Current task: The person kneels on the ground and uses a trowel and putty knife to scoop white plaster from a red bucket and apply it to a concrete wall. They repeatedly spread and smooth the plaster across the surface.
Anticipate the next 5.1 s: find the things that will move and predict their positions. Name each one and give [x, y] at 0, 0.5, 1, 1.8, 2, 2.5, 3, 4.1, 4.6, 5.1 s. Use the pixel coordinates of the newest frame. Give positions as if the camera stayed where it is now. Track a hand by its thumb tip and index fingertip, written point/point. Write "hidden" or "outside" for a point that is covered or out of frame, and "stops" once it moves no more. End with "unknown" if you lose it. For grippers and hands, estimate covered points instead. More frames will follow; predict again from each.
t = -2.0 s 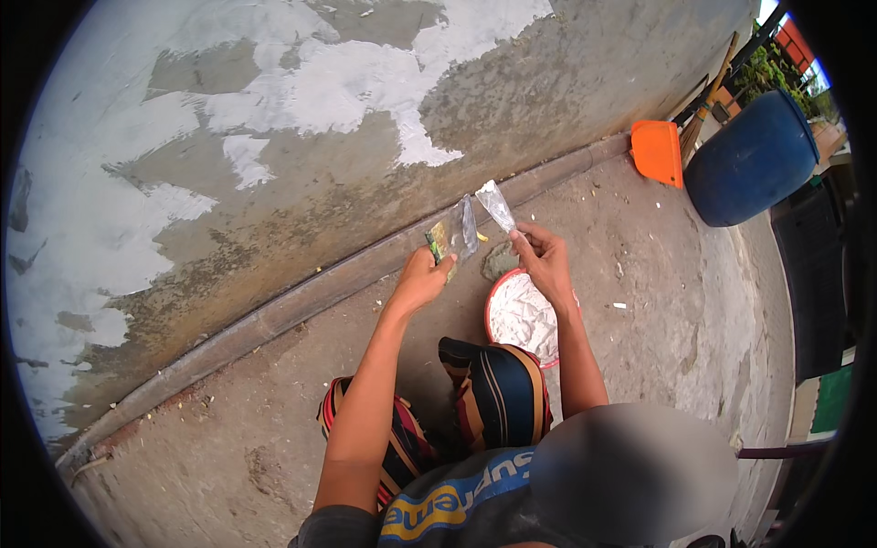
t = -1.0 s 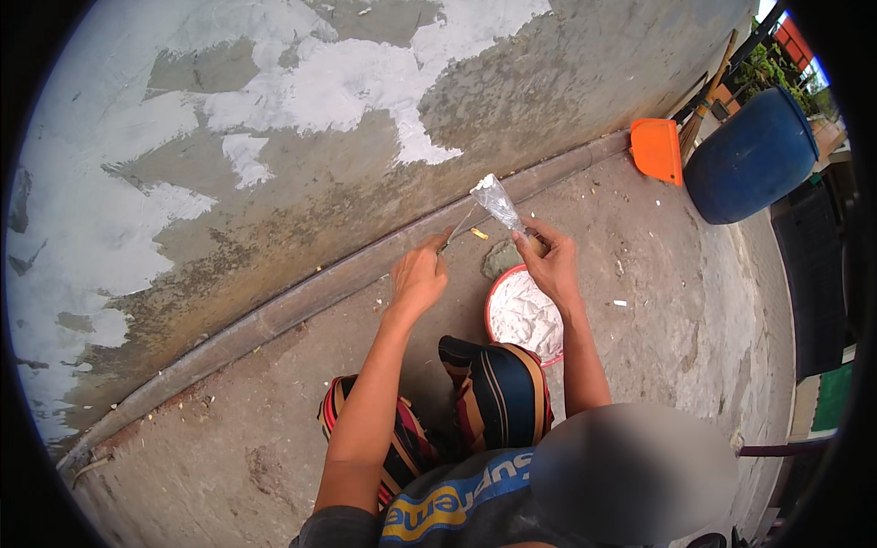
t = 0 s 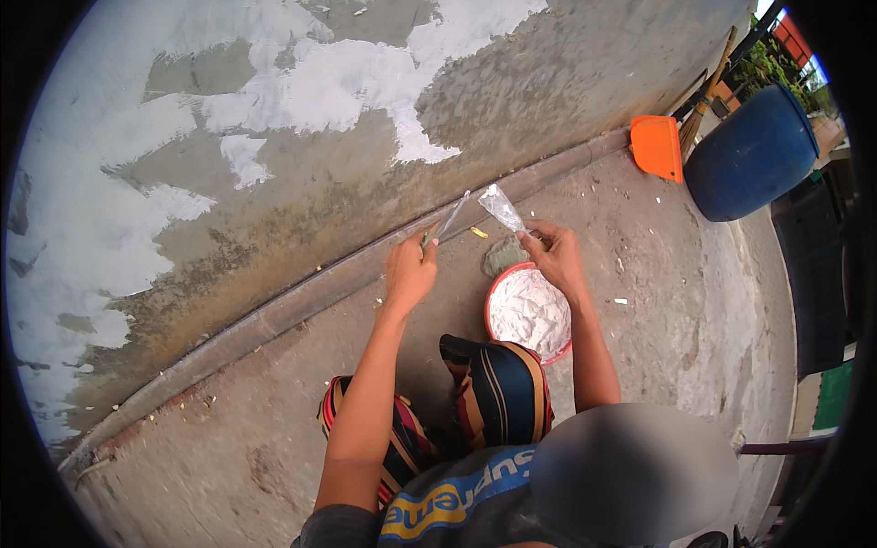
wide metal scraper with green grip: [445, 222] [451, 239] [445, 239] [444, 247] [445, 247] [442, 245] [446, 253] [448, 252] [451, 250] [458, 235]
narrow putty knife: [510, 218] [498, 229] [503, 220] [512, 214] [514, 212] [511, 217] [514, 220] [522, 222] [490, 224] [512, 224]
left hand: [439, 255]/[439, 230] [438, 245]/[443, 234] [429, 241]/[434, 233] [432, 249]/[433, 230] [435, 248]/[431, 228] [431, 247]/[432, 228] [433, 250]/[437, 228] [436, 260]/[423, 223] [434, 261]/[421, 224] [428, 254]/[442, 238]
right hand: [520, 237]/[522, 227] [511, 244]/[506, 235] [513, 237]/[513, 225] [526, 233]/[529, 220] [526, 232]/[530, 219] [525, 234]/[527, 221] [533, 236]/[535, 223] [536, 242]/[539, 231] [510, 241]/[510, 230] [484, 245]/[484, 254]

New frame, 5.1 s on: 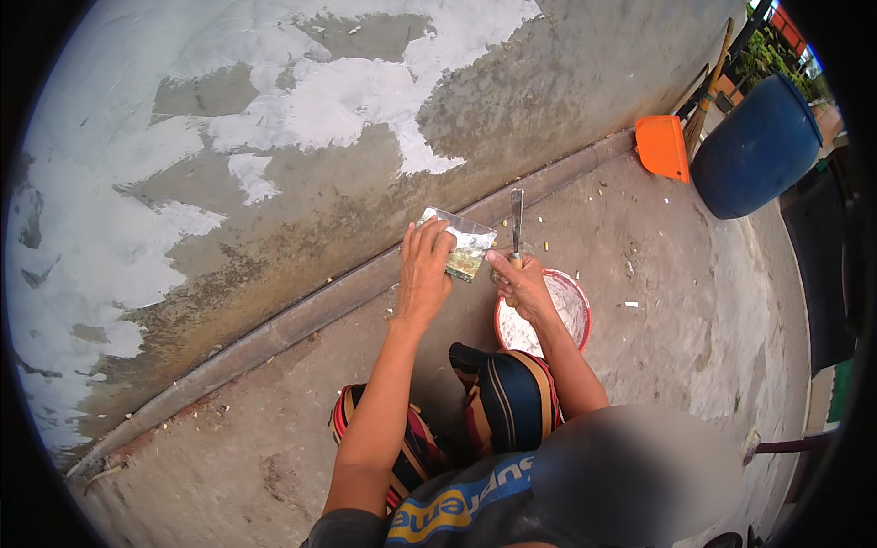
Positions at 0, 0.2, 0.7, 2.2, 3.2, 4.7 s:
wide metal scraper with green grip: [463, 245] [463, 245] [443, 229] [416, 224] [406, 243] [406, 239]
narrow putty knife: [517, 233] [516, 232] [511, 226] [485, 227] [512, 123] outside
left hand: [434, 265]/[447, 249] [436, 266]/[445, 237] [449, 237]/[448, 233] [425, 232]/[420, 223] [413, 246]/[406, 238] [412, 247]/[405, 236]
right hand: [489, 255]/[490, 264] [483, 258]/[491, 264] [491, 251]/[491, 256] [496, 248]/[495, 246] [511, 160]/[513, 124] outside

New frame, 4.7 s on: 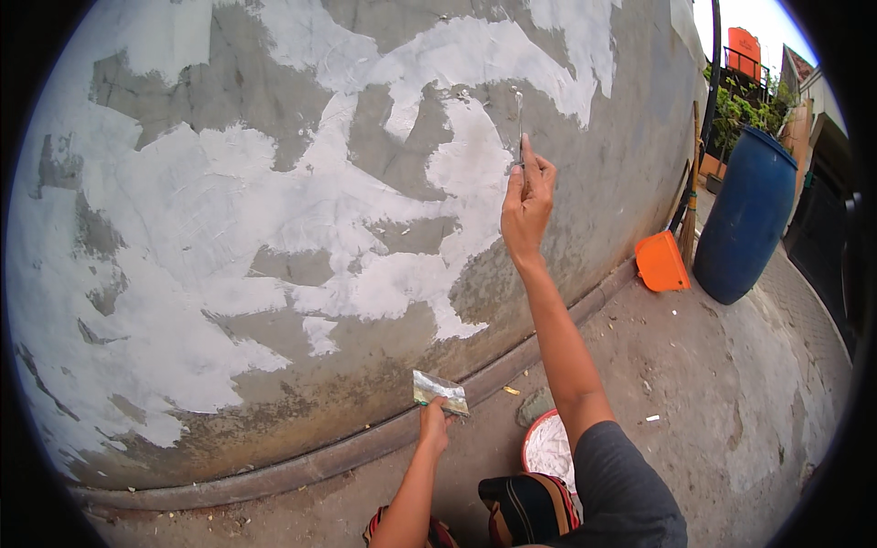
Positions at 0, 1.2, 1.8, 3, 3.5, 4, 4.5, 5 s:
narrow putty knife: [519, 134] outside [509, 31] [509, 4] [525, 216] [560, 442] [570, 461] [564, 463]
left hand: [446, 398]/[438, 389] [444, 398]/[440, 391] [452, 399]/[446, 392] [461, 399]/[456, 390] [456, 398]/[448, 389] [442, 399]/[430, 389] [425, 399]/[424, 392] [417, 399]/[424, 393]
right hand: [518, 170]/[523, 138] [529, 30]/[506, 2] [527, 77]/[513, 41] [529, 41]/[516, 12] [548, 251]/[539, 221] [569, 454]/[564, 445] [581, 468]/[577, 464] [575, 469]/[573, 466]

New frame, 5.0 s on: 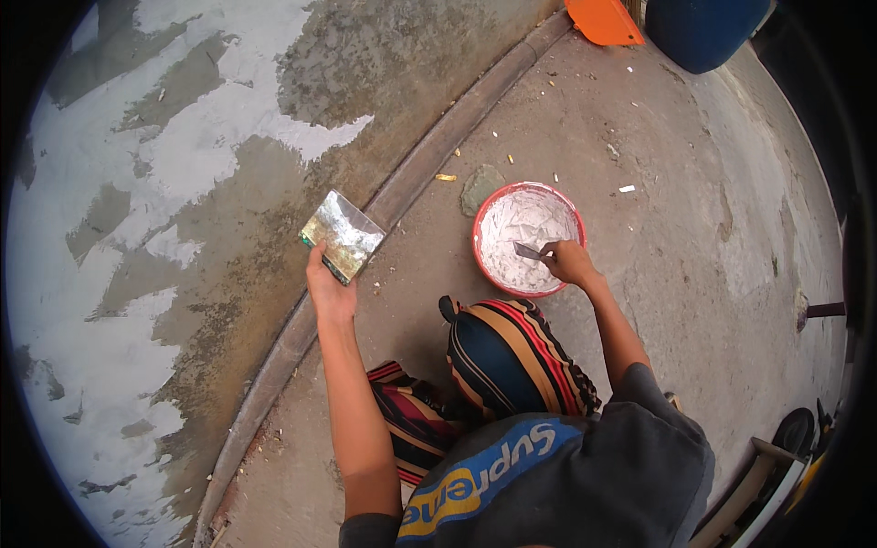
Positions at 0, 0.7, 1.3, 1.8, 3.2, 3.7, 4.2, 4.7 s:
wide metal scraper with green grip: [343, 236] [367, 226] [408, 228] [402, 225] [409, 273] [372, 275] stops
narrow putty knife: [532, 253] [538, 264] [494, 197] [436, 210] [443, 279] [514, 228] [557, 255] [549, 256]
left hand: [318, 239]/[328, 226] [344, 232]/[348, 224] [388, 232]/[378, 220] [380, 232]/[377, 214] [392, 262]/[401, 232] [357, 273]/[351, 250] stops
right hand: [546, 260]/[544, 256] [554, 264]/[550, 262] [508, 223]/[497, 200] [465, 225]/[437, 208] [454, 265]/[473, 258] [529, 238]/[533, 234] [568, 257]/[569, 251] [560, 258]/[561, 252]

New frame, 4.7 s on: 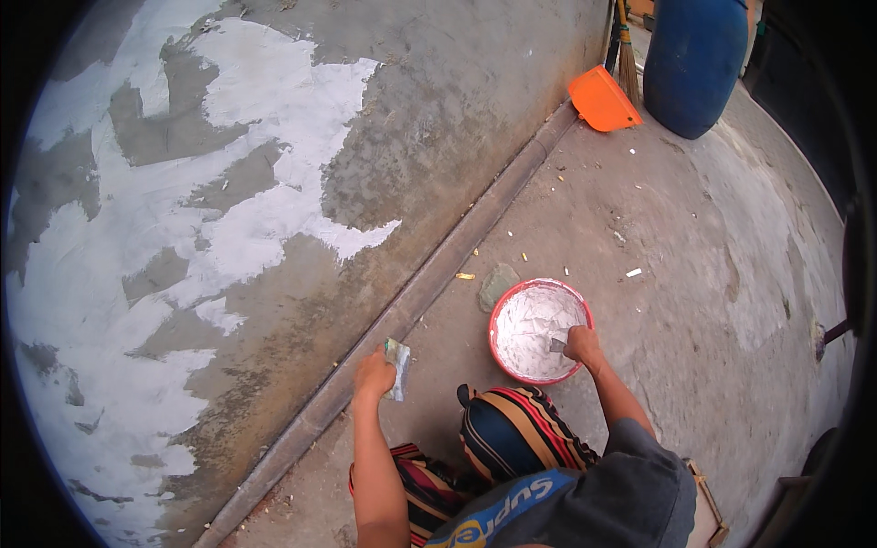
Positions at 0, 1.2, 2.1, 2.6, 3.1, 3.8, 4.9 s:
wide metal scraper with green grip: [396, 369] [402, 361] [404, 352] [406, 346] [407, 345] [406, 351] [405, 365]
narrow putty knife: [560, 347] [541, 337] [556, 323] [562, 316] [554, 320] [554, 325] [563, 279]
left hand: [384, 365]/[380, 344] [392, 361]/[388, 344] [397, 358]/[395, 348] [401, 352]/[399, 341] [400, 352]/[400, 339] [399, 359]/[397, 347] [394, 364]/[393, 348]
right hand: [571, 347]/[573, 341] [548, 343]/[554, 343] [567, 325]/[572, 325] [564, 315]/[569, 317] [552, 321]/[565, 329] [558, 328]/[561, 333] [578, 294]/[570, 289]

